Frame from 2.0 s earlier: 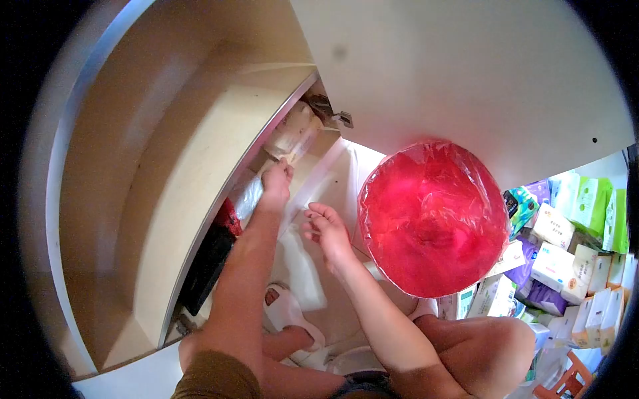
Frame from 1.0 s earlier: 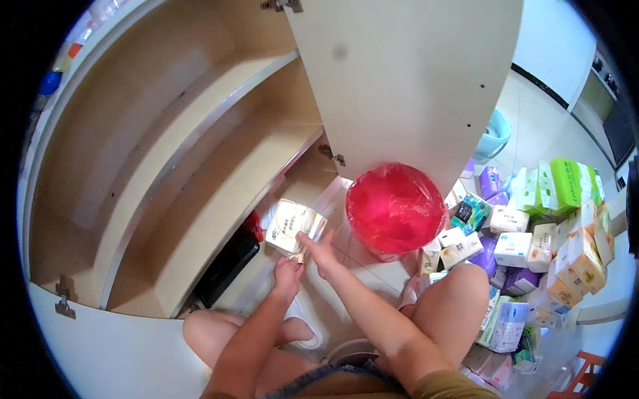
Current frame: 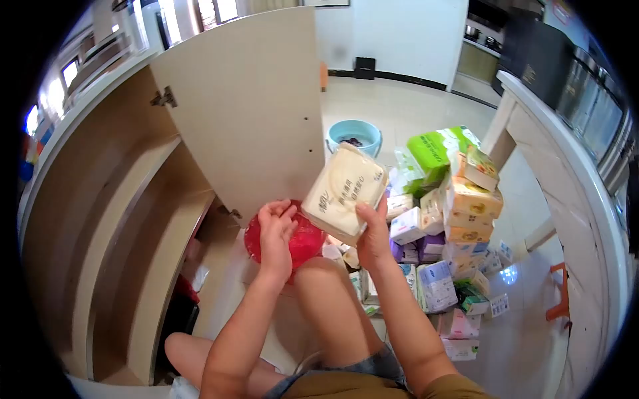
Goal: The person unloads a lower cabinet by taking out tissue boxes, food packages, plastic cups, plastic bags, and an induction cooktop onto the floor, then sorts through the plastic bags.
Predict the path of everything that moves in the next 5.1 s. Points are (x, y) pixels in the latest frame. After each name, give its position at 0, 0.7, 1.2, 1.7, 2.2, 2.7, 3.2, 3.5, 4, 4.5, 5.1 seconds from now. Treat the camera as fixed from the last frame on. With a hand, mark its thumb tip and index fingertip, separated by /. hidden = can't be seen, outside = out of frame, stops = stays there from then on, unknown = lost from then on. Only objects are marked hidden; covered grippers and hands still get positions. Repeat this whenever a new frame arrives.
cream tissue pack: (344, 192) (464, 289) (482, 280) (482, 280) (482, 280) (482, 280) (482, 280) (482, 280) hidden hidden hidden
cream tissue pack: (355, 207) (432, 270) (432, 273) (444, 287) (450, 292) (448, 291) (445, 280) stops
left hand: (287, 214)/(284, 199) (435, 264)/(436, 264) (433, 263)/(433, 269) (442, 275)/(439, 280) (431, 302)/(435, 283) (429, 298)/(434, 274) (428, 301)/(436, 292) (427, 291)/(429, 289) (323, 210)/(329, 205) (221, 256)/(221, 251) (197, 254)/(200, 254)
right hand: (360, 204)/(376, 185) (466, 289)/(472, 284) (471, 293)/(476, 291) (452, 293)/(455, 284) (454, 306)/(470, 292) (449, 308)/(460, 299) (457, 295)/(466, 282) (461, 288)/(471, 276) (376, 219)/(374, 204) (223, 242)/(221, 234) (228, 272)/(226, 270)

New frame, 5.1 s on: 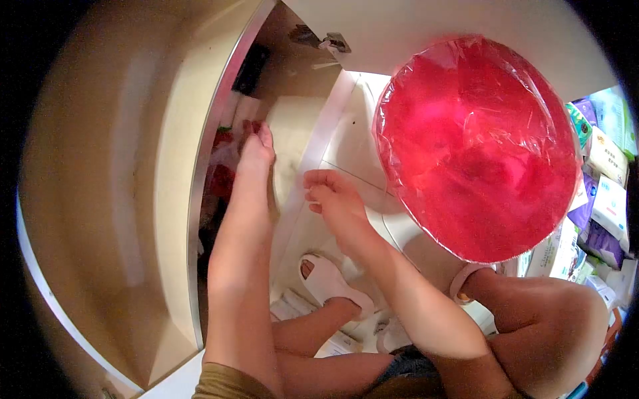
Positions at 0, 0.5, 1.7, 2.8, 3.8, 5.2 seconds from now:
yellow tissue pack: hidden hidden (236, 152) (275, 164) hidden (606, 268)
pink and green tissue packs: hidden hidden (280, 153) (305, 211) hidden (581, 247)
left hand: (247, 121)/(253, 118) (239, 115)/(240, 112) (302, 182)/(315, 173) (315, 218)/(310, 206) (413, 347)/(398, 241) (553, 258)/(550, 247)
right hand: (312, 186)/(306, 175) (318, 182)/(313, 172) (293, 193)/(304, 165) (264, 228)/(263, 172) unknown

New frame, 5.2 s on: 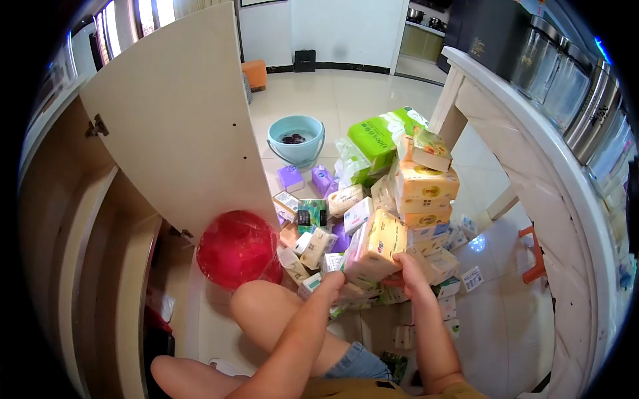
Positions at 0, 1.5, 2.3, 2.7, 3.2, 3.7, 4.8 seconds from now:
yellow tissue pack: (384, 242) (426, 261) (417, 267) stops
pink and green tissue packs: (354, 254) (378, 248) (374, 243) stops
left hand: (343, 276)/(342, 273) (360, 246)/(360, 238) (309, 237)/(313, 221) (183, 276)/(180, 270) (173, 283)/(170, 281) (153, 260)/(153, 263) (163, 271)/(163, 274)
right hand: (395, 255)/(388, 251) (431, 279)/(437, 267) (365, 252)/(372, 231) (182, 250)/(180, 237) (182, 280)/(181, 278) (185, 297)/(183, 294) (189, 297)/(186, 295)

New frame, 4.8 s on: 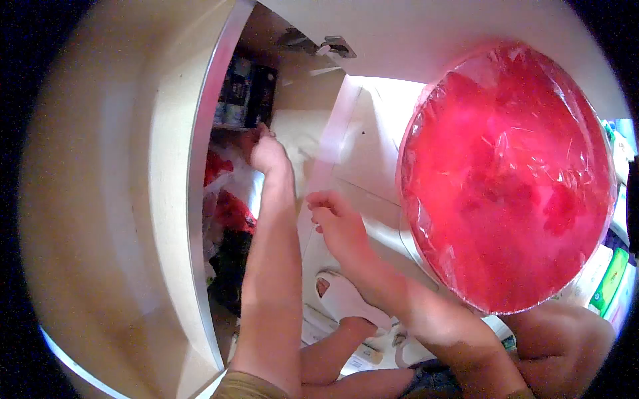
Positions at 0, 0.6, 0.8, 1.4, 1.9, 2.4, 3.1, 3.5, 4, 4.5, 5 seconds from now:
stack of sunflower, teal and black tissue packs: (245, 95) (268, 157) (266, 176) (266, 203) (292, 246) (311, 346) hidden hidden hidden hidden hidden
left hand: (259, 121)/(259, 126) (311, 188)/(310, 195) (316, 200)/(323, 202) (290, 214)/(309, 197) (294, 227)/(309, 200) (325, 278)/(338, 249) unknown
right hand: (316, 209)/(309, 197) (334, 192)/(334, 175) (312, 205)/(322, 174) (274, 202)/(307, 150) (311, 236)/(325, 191) (313, 357)/(339, 288) unknown

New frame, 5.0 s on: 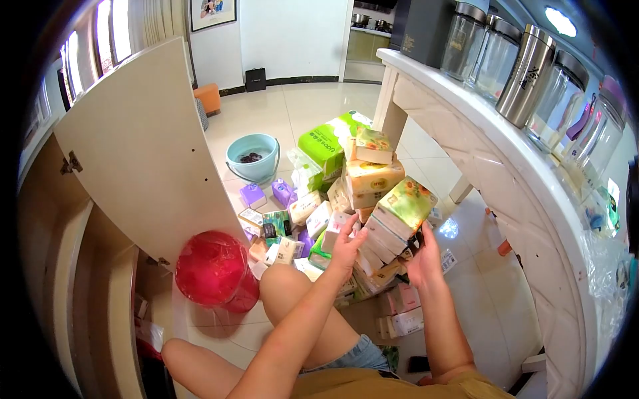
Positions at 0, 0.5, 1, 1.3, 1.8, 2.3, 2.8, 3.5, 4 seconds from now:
left hand: (365, 226)/(358, 214) (358, 227)/(348, 211) (361, 228)/(349, 216) (359, 230)/(349, 215) (357, 229)/(345, 216) (355, 229)/(344, 216) (363, 237)/(359, 218) (351, 233)/(346, 216) (228, 242)/(224, 225)
right hand: (423, 221)/(411, 218) (410, 230)/(406, 222) (405, 236)/(397, 232) (398, 240)/(389, 233) (393, 244)/(387, 238) (436, 205)/(438, 193) (423, 215)/(427, 199) (437, 214)/(440, 200) (292, 214)/(290, 195)

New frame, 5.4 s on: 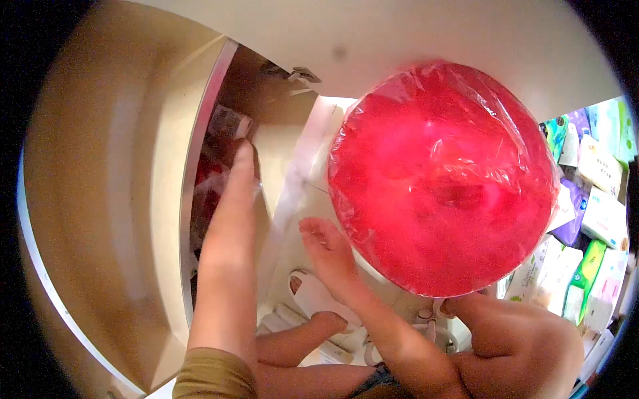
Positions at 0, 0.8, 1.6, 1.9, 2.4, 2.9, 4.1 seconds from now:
green sunflower tissue pack: (230, 124) (259, 158) (312, 229) (325, 229) (321, 227) (324, 230) hidden
white plastic bag bundle: (220, 180) (220, 180) (220, 180) (220, 180) (230, 174) (255, 189) (177, 312)
left hand: (241, 128)/(242, 130) (295, 176)/(265, 155) (297, 241)/(297, 228) (245, 227)/(231, 218) (249, 192)/(239, 184) (287, 233)/(282, 222) (125, 348)/(86, 284)
right hand: (308, 234)/(304, 225) (313, 230)/(311, 223) (322, 226)/(315, 218) (330, 226)/(342, 213) (326, 227)/(336, 212) (331, 226)/(337, 211) unknown

